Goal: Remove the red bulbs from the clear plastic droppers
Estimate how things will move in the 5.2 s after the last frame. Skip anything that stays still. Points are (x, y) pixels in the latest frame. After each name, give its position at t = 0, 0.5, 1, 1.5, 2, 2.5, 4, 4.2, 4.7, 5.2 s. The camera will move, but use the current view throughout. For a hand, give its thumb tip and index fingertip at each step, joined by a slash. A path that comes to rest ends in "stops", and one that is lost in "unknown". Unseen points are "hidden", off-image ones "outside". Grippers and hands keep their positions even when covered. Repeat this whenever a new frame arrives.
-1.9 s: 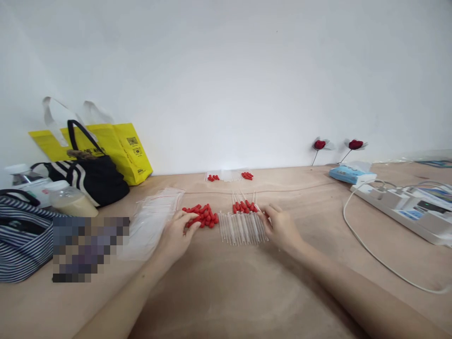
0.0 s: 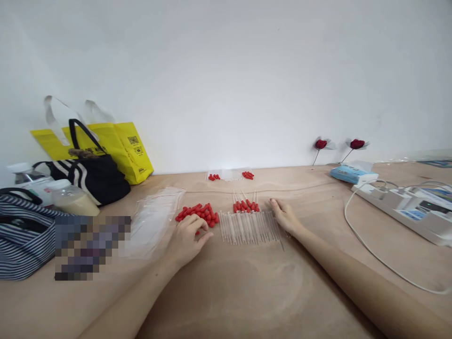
clear dropper with red bulb: (256, 202) (256, 202) (256, 202) (256, 201) (262, 206) (263, 199) (241, 244) (243, 242) (284, 214) (283, 213)
left hand: (209, 233)/(206, 234) (211, 233)/(209, 236) (211, 235)/(208, 237) (212, 237)/(210, 239) (214, 238)/(213, 239) (216, 233)/(215, 234) (237, 246)/(238, 238) (235, 246)/(236, 234) (230, 244)/(233, 240) (230, 244)/(233, 242)
right hand: (272, 201)/(267, 204) (274, 198)/(268, 201) (261, 202)/(254, 202) (260, 206)/(256, 205) (267, 206)/(264, 204) (266, 201)/(264, 202) (247, 249)/(242, 245) (253, 240)/(247, 239) (284, 209)/(287, 214) (259, 210)/(260, 216)

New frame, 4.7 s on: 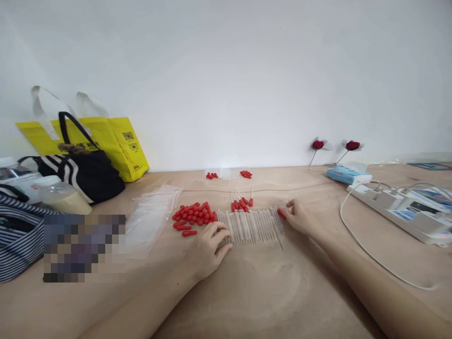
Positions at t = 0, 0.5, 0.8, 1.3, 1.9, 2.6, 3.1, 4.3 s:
red rubber bulb: (251, 202) (251, 202) (251, 202) (251, 203) (255, 193) (271, 225) (234, 243) (215, 237)
clear dropper tube: (251, 192) (251, 192) (251, 192) (251, 194) (264, 189) (284, 220) (249, 240) (252, 239)
left hand: (228, 244)/(231, 239) (228, 244)/(231, 242) (228, 244)/(230, 242) (228, 244)/(230, 244) (228, 245)/(231, 245) (227, 244)/(228, 243) (234, 247)/(235, 234) (219, 238)/(223, 239)
right hand: (282, 208)/(285, 214) (257, 209)/(258, 216) (254, 212)/(254, 215) (255, 197)/(251, 194) (266, 193)/(263, 195) (279, 247)/(280, 229) (250, 242)/(250, 246) (253, 242)/(246, 240)

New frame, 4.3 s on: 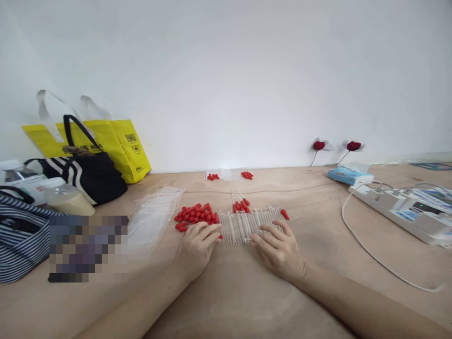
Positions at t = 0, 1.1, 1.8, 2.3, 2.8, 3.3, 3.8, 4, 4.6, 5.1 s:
red rubber bulb: (218, 237) (187, 227) hidden hidden hidden hidden hidden hidden hidden hidden
clear dropper tube: (254, 239) (250, 221) hidden hidden hidden hidden hidden hidden hidden hidden
red rubber bulb: (246, 202) (246, 202) (247, 202) (253, 197) (243, 232) (232, 234) (236, 240) (237, 243) (217, 232) (194, 228)
clear dropper tube: hidden hidden (245, 195) (257, 191) (258, 225) (248, 233) (248, 239) (248, 241) (256, 224) (266, 220)
left hand: (221, 238)/(225, 240) (190, 229)/(189, 228) (219, 239)/(221, 239) (218, 240)/(220, 242) (238, 243)/(240, 225) (234, 235)/(239, 230) (237, 240)/(243, 235) (236, 243)/(241, 242) (216, 233)/(220, 230) (200, 233)/(200, 230)
right hand: (255, 242)/(248, 240) (253, 219)/(249, 214) (246, 200)/(248, 200) (249, 190)/(250, 191) (250, 231)/(253, 227) (255, 236)/(248, 232) (254, 240)/(240, 237) (254, 242)/(242, 242) (259, 228)/(253, 225) (265, 216)/(263, 212)

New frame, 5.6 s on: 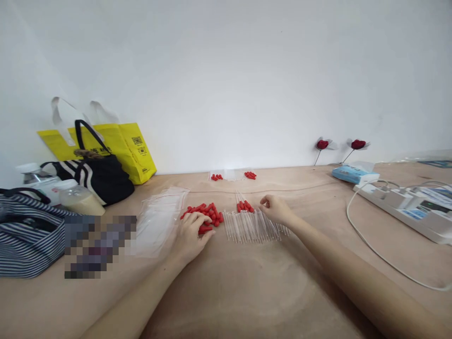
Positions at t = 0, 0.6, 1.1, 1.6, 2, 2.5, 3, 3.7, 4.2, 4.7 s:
red rubber bulb: (249, 207) (249, 208) (249, 219) (239, 233) (241, 237) (241, 240) (219, 225) (208, 228) hidden hidden
clear dropper tube: hidden (244, 198) (262, 212) (254, 232) (253, 236) (253, 239) (279, 209) (271, 217) hidden hidden
left hand: (211, 229)/(211, 224) (227, 241)/(228, 243) (236, 237)/(238, 218) (239, 235)/(244, 229) (241, 239)/(247, 232) (239, 241)/(245, 242) (219, 226)/(224, 224) (212, 231)/(211, 233) (217, 231)/(214, 231) (218, 233)/(218, 233)
right hand: (262, 206)/(261, 205) (240, 201)/(241, 202) (255, 216)/(256, 214) (263, 237)/(253, 237) (257, 239)/(245, 235) (259, 242)/(248, 241) (279, 213)/(274, 212) (271, 215)/(268, 213) (261, 203)/(260, 205) (242, 190)/(244, 189)

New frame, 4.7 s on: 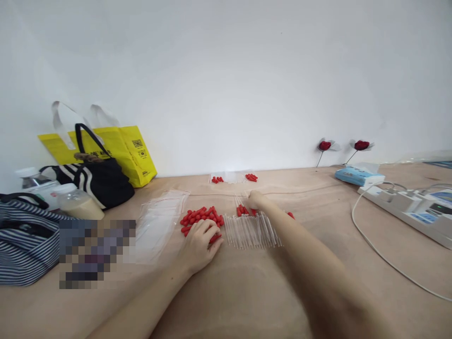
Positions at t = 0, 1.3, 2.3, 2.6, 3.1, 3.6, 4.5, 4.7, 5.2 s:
red rubber bulb: (252, 211) (244, 244) (245, 254) (243, 257) (241, 256) (192, 225) hidden hidden hidden
clear dropper tube: (248, 201) (257, 243) (258, 254) (257, 256) (253, 254) (279, 213) (278, 218) hidden hidden
left hand: (219, 238)/(219, 239) (244, 247)/(249, 240) (243, 254)/(246, 257) (240, 257)/(241, 260) (235, 254)/(236, 258) (195, 227)/(197, 224) (217, 240)/(220, 242) (226, 247)/(229, 250) (229, 250)/(229, 254)
right hand: (244, 193)/(245, 192) (258, 247)/(247, 243) (263, 256)/(250, 254) (260, 258)/(251, 256) (264, 255)/(253, 254) (278, 213)/(275, 217) (275, 213)/(274, 211) (272, 207)/(271, 206) (237, 200)/(241, 200)

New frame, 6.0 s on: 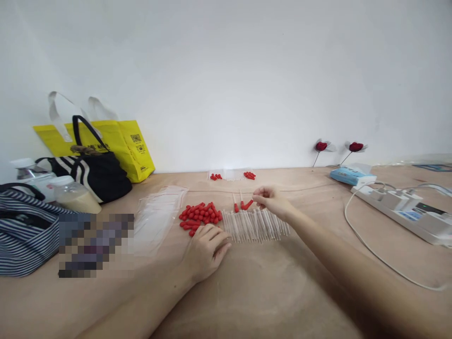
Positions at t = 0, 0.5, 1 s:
clear dropper with red bulb: (252, 201) (251, 232) (249, 237)
left hand: (228, 243)/(231, 239) (244, 236)/(246, 234) (242, 238)/(245, 237)
right hand: (252, 198)/(252, 199) (257, 234)/(257, 232) (255, 238)/(249, 236)

